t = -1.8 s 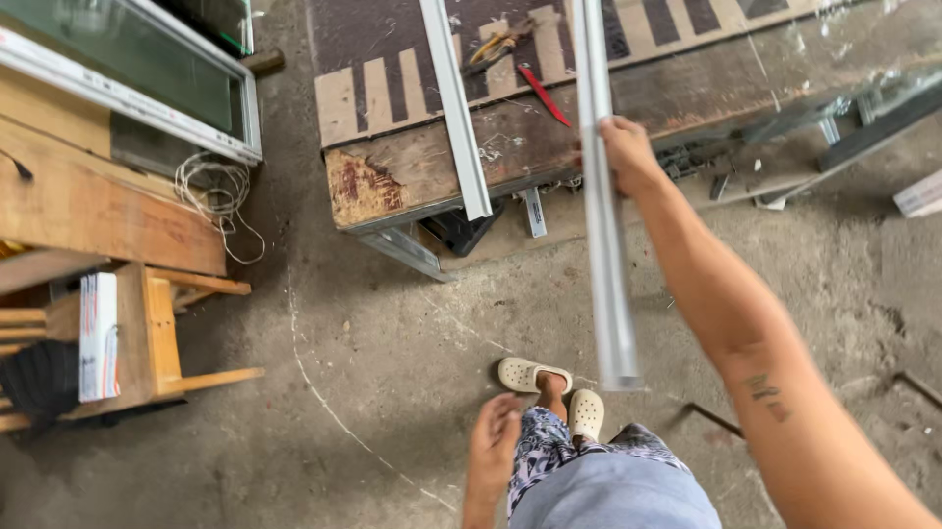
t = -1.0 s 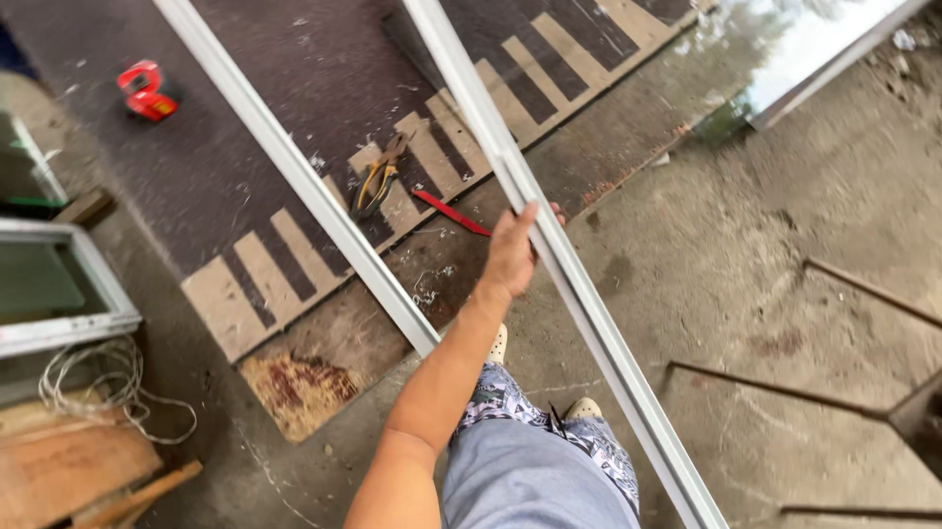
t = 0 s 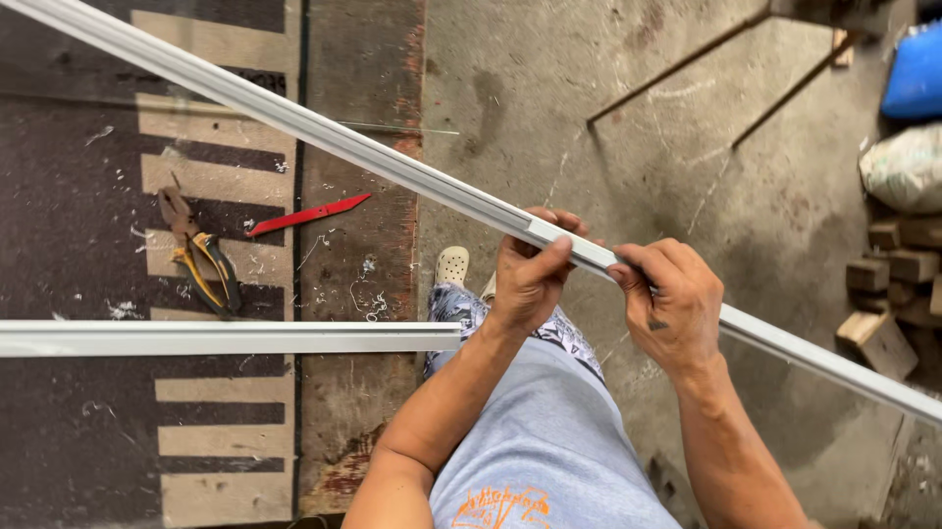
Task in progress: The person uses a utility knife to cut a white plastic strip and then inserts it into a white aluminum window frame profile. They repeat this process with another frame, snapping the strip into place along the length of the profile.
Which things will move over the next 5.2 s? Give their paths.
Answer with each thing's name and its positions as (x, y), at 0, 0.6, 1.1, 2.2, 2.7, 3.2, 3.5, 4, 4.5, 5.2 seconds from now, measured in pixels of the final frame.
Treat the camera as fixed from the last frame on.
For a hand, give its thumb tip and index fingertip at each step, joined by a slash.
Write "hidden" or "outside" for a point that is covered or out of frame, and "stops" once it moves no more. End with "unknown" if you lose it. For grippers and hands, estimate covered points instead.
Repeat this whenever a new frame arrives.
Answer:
long white frame profile: (449, 191) (434, 203) (433, 209) (429, 197) (413, 197) (410, 190) (400, 183) (378, 174) (353, 165) (352, 168)
white plastic strip: (743, 326) (692, 302) (681, 311) (685, 311) (666, 307) (664, 306) (661, 306) (642, 303) (609, 290) (602, 294)
left hand: (566, 246)/(553, 224) (537, 254)/(525, 234) (523, 257)/(504, 236) (498, 241)/(480, 222) (533, 263)/(519, 232) (508, 247)/(496, 226) (504, 246)/(493, 220) (537, 265)/(524, 239) (446, 213)/(440, 194) (447, 210)/(431, 200)
right hand: (612, 265)/(619, 253) (553, 255)/(566, 242) (543, 263)/(551, 249) (557, 258)/(569, 261) (546, 251)/(558, 252) (563, 278)/(581, 256) (565, 258)/(575, 260) (560, 254)/(562, 256) (545, 255)/(557, 258) (549, 265)/(560, 272)

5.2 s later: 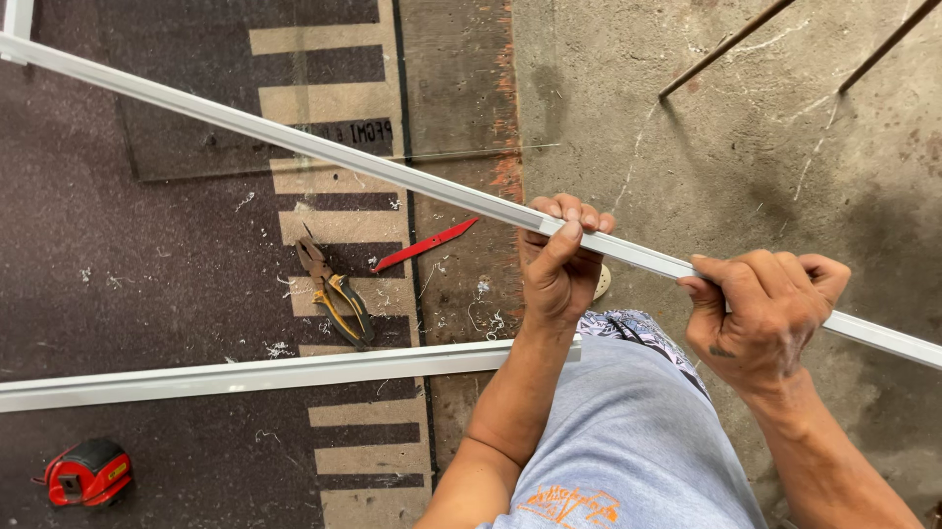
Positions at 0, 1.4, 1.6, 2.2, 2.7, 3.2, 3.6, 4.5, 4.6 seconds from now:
long white frame profile: (471, 200) (479, 195) (480, 202) (505, 210) (544, 224) (546, 216) (540, 212) (515, 188) (515, 188)
white plastic strip: (765, 298) (797, 305) (804, 313) (836, 326) (882, 344) (884, 331) (878, 327) (860, 305) (868, 304)
left hand: (575, 228)/(557, 220) (626, 259)/(618, 217) (640, 268)/(630, 249) (662, 279)/(668, 247) (677, 291)/(710, 261) (707, 300)/(730, 262) (704, 300)/(724, 262) (721, 289)/(760, 249) (727, 303)/(760, 249)
right hand: (688, 271)/(701, 276) (688, 267)/(702, 268) (694, 277)/(707, 275) (715, 282)/(727, 282) (712, 291)/(723, 278) (775, 301)/(788, 293) (772, 294)/(782, 290) (807, 294)/(828, 275) (805, 288)/(817, 277)

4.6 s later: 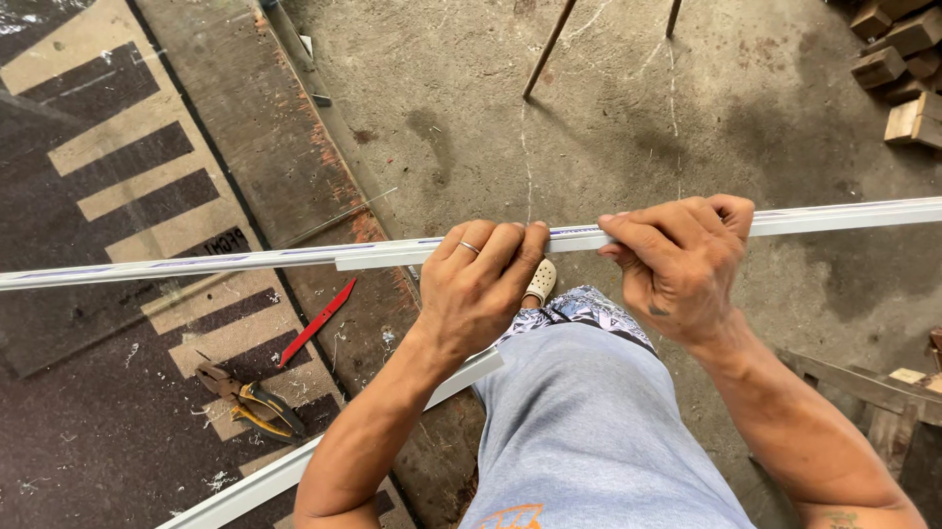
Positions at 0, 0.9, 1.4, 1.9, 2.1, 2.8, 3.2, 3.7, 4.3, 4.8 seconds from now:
long white frame profile: (318, 256) (314, 254) (297, 250) (276, 247) (272, 247) (265, 290) (286, 325) outside (420, 461) (420, 461)
shorter white frame profile: (265, 485) (265, 485) (265, 485) (265, 485) (265, 485) (265, 485) (265, 485) (265, 485) outside outside
white plastic strip: (640, 232) (646, 233) (631, 228) (610, 223) (609, 226) (529, 255) (524, 277) (513, 216) (550, 222) (563, 256)
left hand: (542, 275)/(540, 223) (516, 249)/(522, 224) (500, 250)/(506, 223) (565, 259)/(574, 208) (550, 283)/(559, 244) (406, 276)/(409, 260) (390, 308)/(393, 293) (262, 400)/(219, 429) (334, 444)/(300, 478) (424, 487)/(370, 497)
right hand: (599, 237)/(601, 224) (606, 255)/(616, 216) (575, 230)/(581, 224) (584, 224)/(586, 224) (566, 224)/(577, 226) (538, 246)/(539, 235) (553, 296)/(547, 254) (549, 214)/(545, 199) (586, 225)/(569, 225) (603, 267)/(586, 256)

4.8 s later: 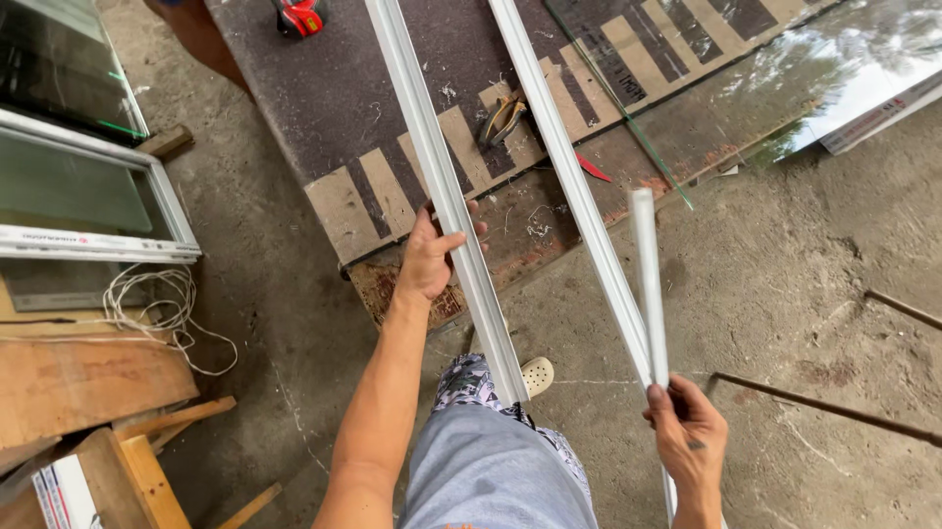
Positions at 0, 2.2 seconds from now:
shorter white frame profile: (437, 176) (572, 204)
white plastic strip: (656, 353) (618, 179)
left hand: (463, 233)/(453, 193) (445, 373)/(445, 337)
right hand: (654, 390)/(657, 377) outside

